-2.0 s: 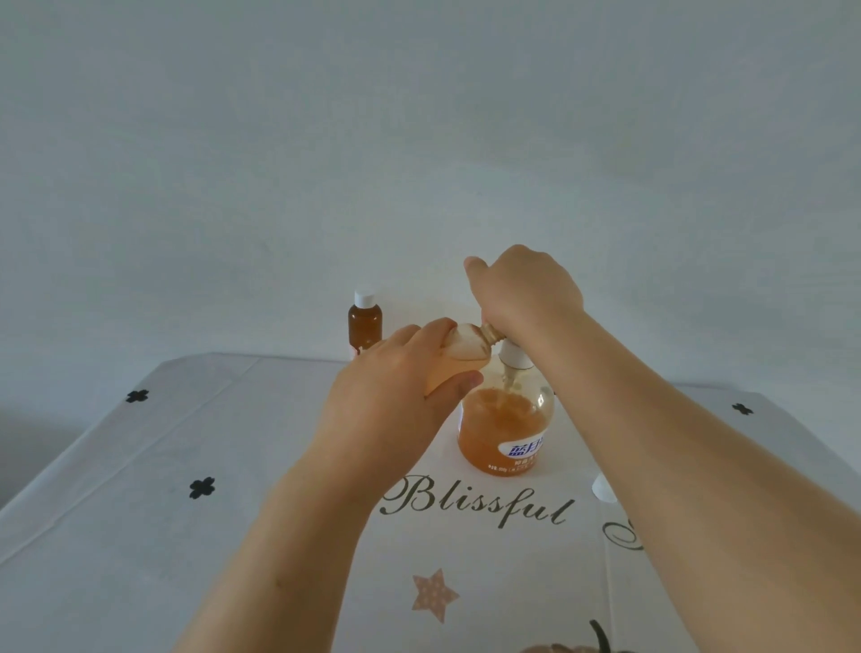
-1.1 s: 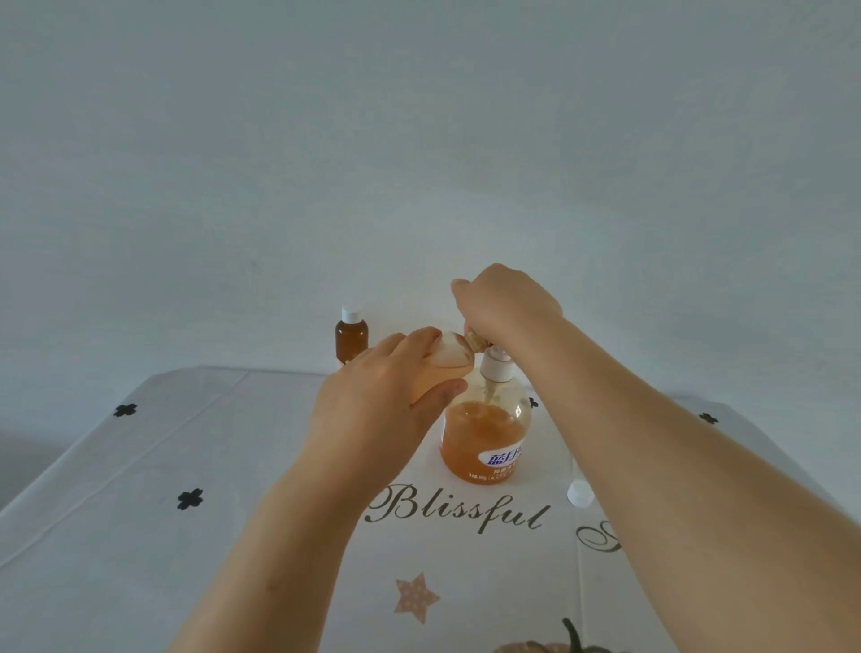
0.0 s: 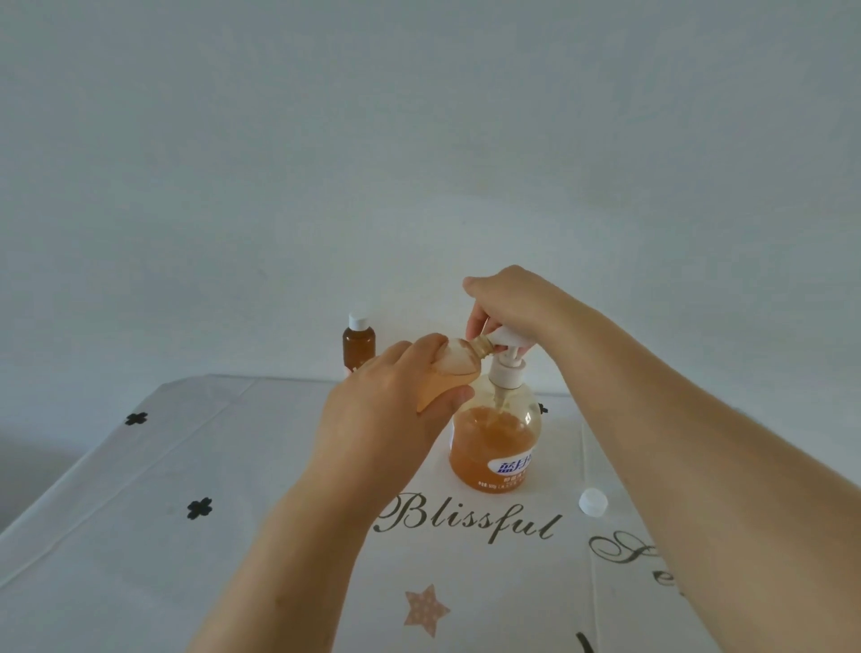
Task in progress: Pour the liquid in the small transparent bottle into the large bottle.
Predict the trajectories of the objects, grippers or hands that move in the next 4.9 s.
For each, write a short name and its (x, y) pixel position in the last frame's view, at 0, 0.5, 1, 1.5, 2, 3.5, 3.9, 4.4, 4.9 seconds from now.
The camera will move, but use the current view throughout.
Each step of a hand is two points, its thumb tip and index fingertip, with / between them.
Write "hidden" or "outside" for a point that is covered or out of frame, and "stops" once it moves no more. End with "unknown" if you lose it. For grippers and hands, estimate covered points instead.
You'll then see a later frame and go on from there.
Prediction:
left hand: (470, 381)/(450, 335) (467, 383)/(444, 331) (460, 390)/(444, 342) (460, 387)/(443, 333) (457, 392)/(441, 338) stops
right hand: (476, 301)/(467, 338) (465, 296)/(477, 346) (476, 307)/(476, 339) (488, 317)/(482, 351) (475, 311)/(474, 333) (471, 309)/(475, 340) (474, 311)/(480, 343) (470, 311)/(475, 348) (469, 314)/(468, 343)

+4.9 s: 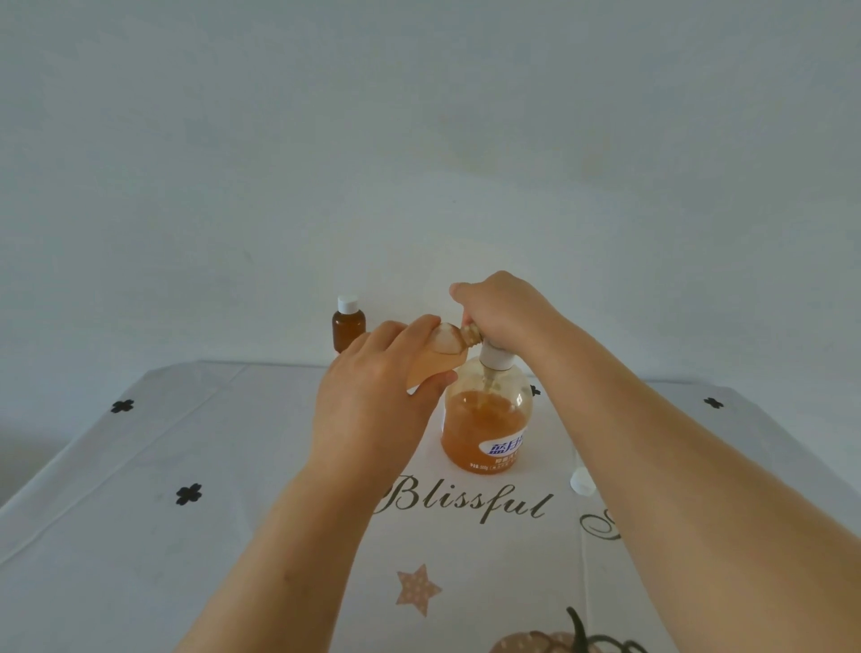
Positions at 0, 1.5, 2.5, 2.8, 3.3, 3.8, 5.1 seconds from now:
right hand: (461, 296)/(460, 325) (460, 277)/(464, 314) (450, 280)/(458, 335) (448, 276)/(465, 330) (452, 284)/(464, 332) stops

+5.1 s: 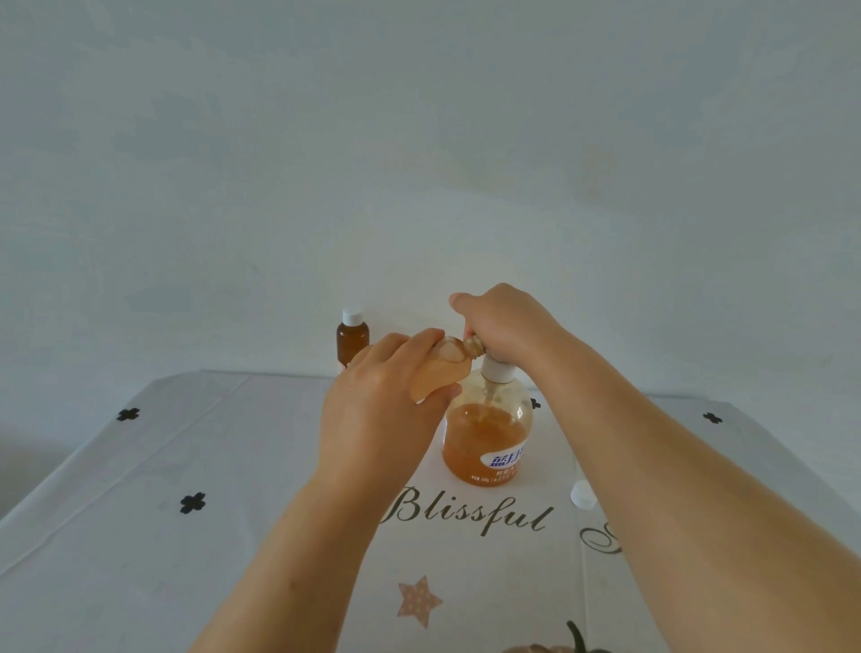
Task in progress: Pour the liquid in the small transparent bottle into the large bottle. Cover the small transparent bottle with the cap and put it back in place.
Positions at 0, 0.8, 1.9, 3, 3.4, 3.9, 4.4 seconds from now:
small transparent bottle: (430, 374) (429, 374) (433, 374) (435, 380) (427, 379) (490, 467) (484, 489)
white bottle cap: (583, 495) (583, 495) (583, 495) (583, 495) (583, 495) (583, 495) (570, 462)
left hand: (456, 386)/(442, 334) (450, 390)/(438, 339) (458, 386)/(443, 336) (466, 375)/(442, 343) (460, 377)/(429, 353) (530, 464)/(495, 422) (531, 491)/(491, 433)
right hand: (460, 301)/(467, 334) (456, 292)/(465, 342) (462, 294)/(468, 329) (509, 238)/(483, 289) (553, 280)/(537, 292) (592, 468)/(572, 448) (575, 458)/(556, 441)

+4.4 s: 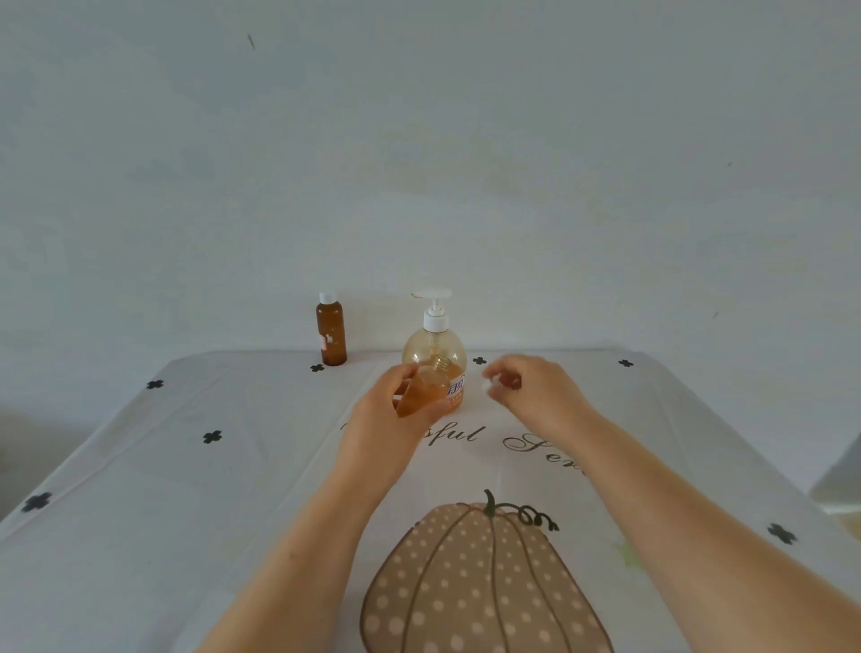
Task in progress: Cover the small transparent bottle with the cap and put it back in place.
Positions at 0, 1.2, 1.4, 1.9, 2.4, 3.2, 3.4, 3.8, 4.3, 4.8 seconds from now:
small transparent bottle: (418, 399) (408, 393) (414, 400) (408, 401) (384, 394) (354, 343) (363, 336) (367, 330) (364, 330) (357, 327)
white bottle cap: (490, 386) (442, 370) (450, 381) (439, 379) (407, 356) (360, 309) (365, 306) (367, 301) (364, 301) (356, 298)
left hand: (448, 395)/(424, 363) (438, 406)/(428, 369) (439, 416)/(433, 375) (433, 414)/(426, 373) (412, 392)/(405, 367) (311, 334)/(304, 313) (330, 317)/(313, 302) (345, 316)/(325, 302) (343, 343)/(313, 317) (325, 344)/(314, 321)
right hand: (493, 383)/(482, 375) (437, 365)/(433, 366) (431, 352)/(447, 394) (428, 374)/(438, 391) (418, 347)/(414, 370) (348, 323)/(355, 340) (359, 325)/(367, 331) (362, 338)/(374, 330) (356, 342)/(373, 326) (352, 339)/(368, 322)

